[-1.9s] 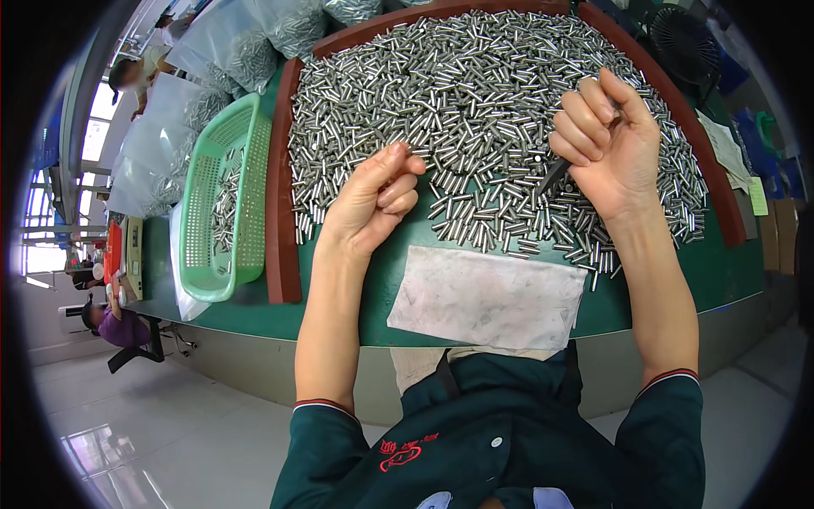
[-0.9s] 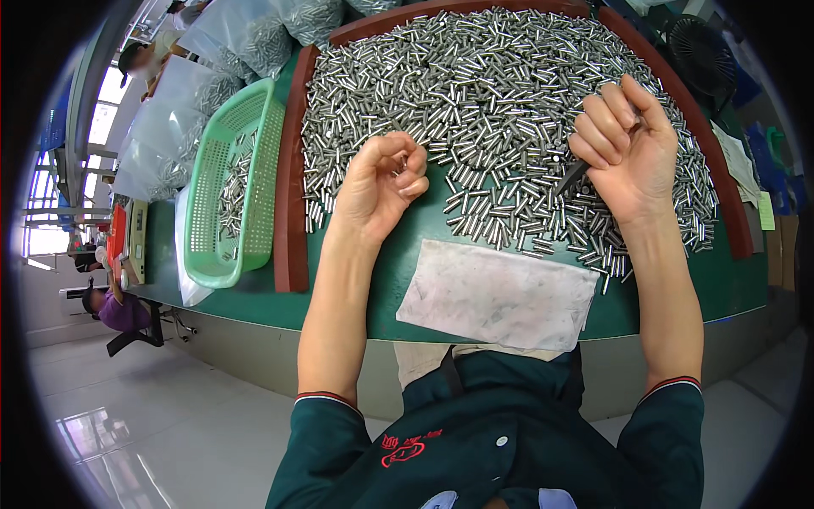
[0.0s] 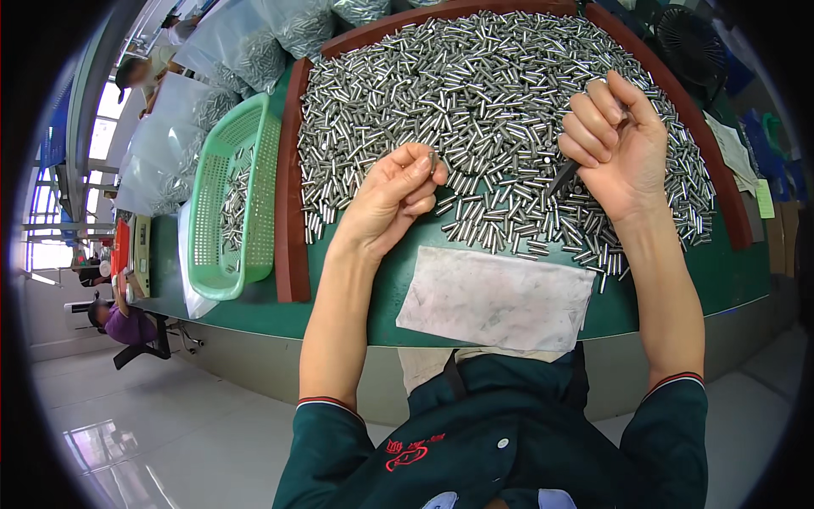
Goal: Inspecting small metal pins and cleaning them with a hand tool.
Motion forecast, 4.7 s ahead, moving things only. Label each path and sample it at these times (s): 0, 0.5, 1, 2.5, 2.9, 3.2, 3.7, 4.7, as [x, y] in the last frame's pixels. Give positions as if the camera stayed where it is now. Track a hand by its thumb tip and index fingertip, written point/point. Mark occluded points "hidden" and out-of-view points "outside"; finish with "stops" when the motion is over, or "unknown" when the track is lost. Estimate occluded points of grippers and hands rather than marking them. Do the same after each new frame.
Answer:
dark-bladed hand scraper: hidden [569, 177] [501, 240] [456, 255] [450, 259] [477, 234] [524, 188] [521, 196]
small metal pin: [434, 160] [437, 161] [444, 256] [446, 257] [446, 259] [427, 249] [383, 226] hidden
left hand: [422, 159]/[431, 161] [427, 156]/[440, 155] [436, 263]/[429, 262] [438, 263]/[433, 261] [438, 266]/[432, 265] [439, 262]/[432, 264] [366, 213]/[376, 221] [428, 211]/[433, 199]

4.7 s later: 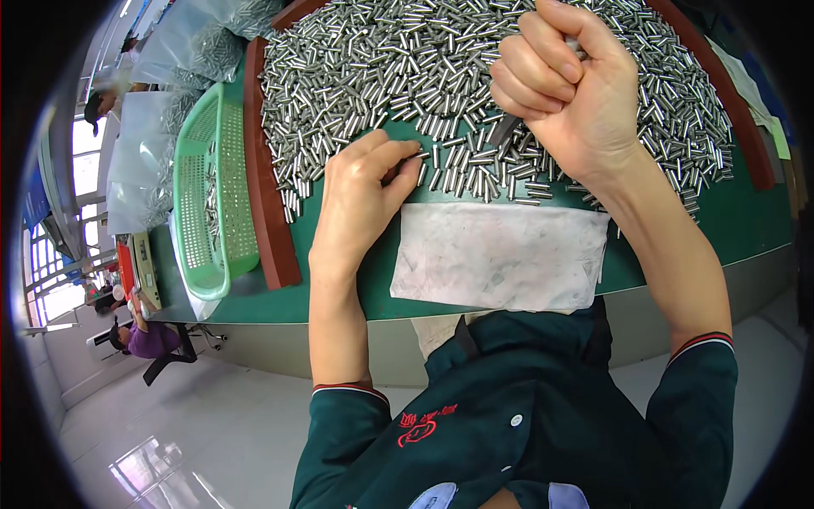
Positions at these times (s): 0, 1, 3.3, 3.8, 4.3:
handful of metal pins: hidden [389, 152] [347, 157] [354, 145] [363, 156]
left hand: [407, 164]/[410, 150] [421, 152]/[423, 149] [375, 139]/[375, 146] [373, 131]/[384, 133] [355, 121]/[378, 130]

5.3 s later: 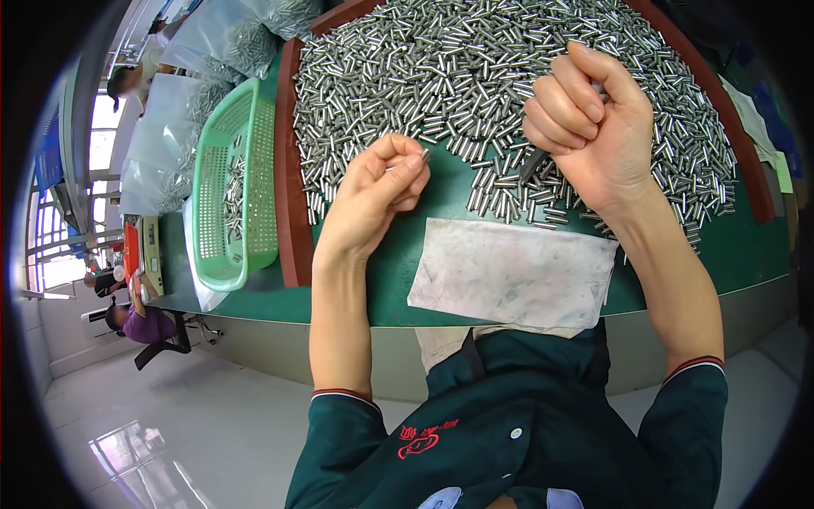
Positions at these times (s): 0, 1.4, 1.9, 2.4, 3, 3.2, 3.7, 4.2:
dark-bladed hand scraper: [534, 162] [532, 165] [503, 199] [473, 232] [468, 229] [466, 228] [457, 228] [478, 205]
small metal pin: hidden [403, 150] [446, 224] [453, 233] [454, 233] [455, 232] [457, 237] [439, 235]
handful of metal pins: hidden [373, 159] [401, 253] [414, 263] [415, 264] [415, 265] [421, 274] [398, 268]
left hand: [418, 162]/[417, 168] [390, 154]/[385, 150] [430, 230]/[424, 228] [440, 240]/[436, 242] [442, 241]/[436, 240] [443, 241]/[437, 240] [446, 248]/[439, 247] [425, 244]/[419, 242]
right hand: [568, 45]/[602, 116] [567, 50]/[599, 116] [546, 68]/[571, 151] [475, 128]/[508, 190] [478, 128]/[512, 187] [481, 127]/[515, 187] [474, 143]/[507, 208] [516, 111]/[541, 177]

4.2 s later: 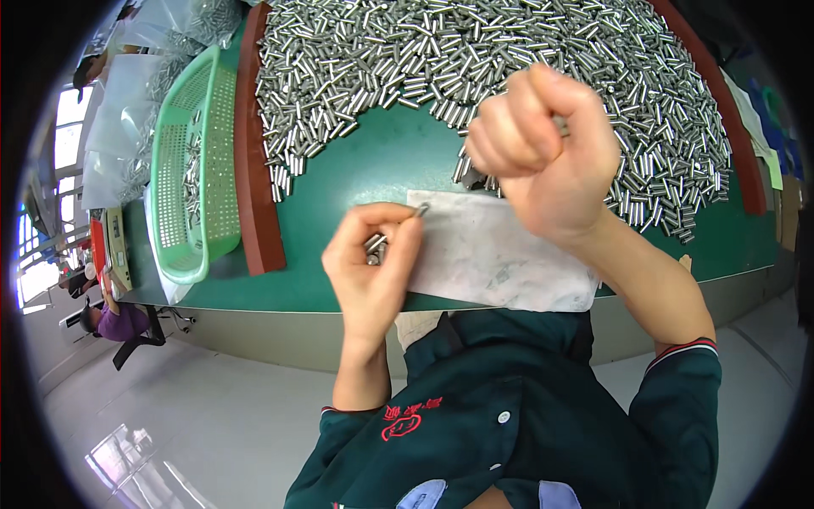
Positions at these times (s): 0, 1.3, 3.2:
dark-bladed hand scraper: [476, 177] [513, 159] [517, 147]
left hand: [406, 220]/[399, 218] [333, 97]/[329, 83] [401, 118]/[410, 104]
right hand: [528, 72]/[551, 148] [551, 51]/[575, 116] [564, 41]/[595, 107]

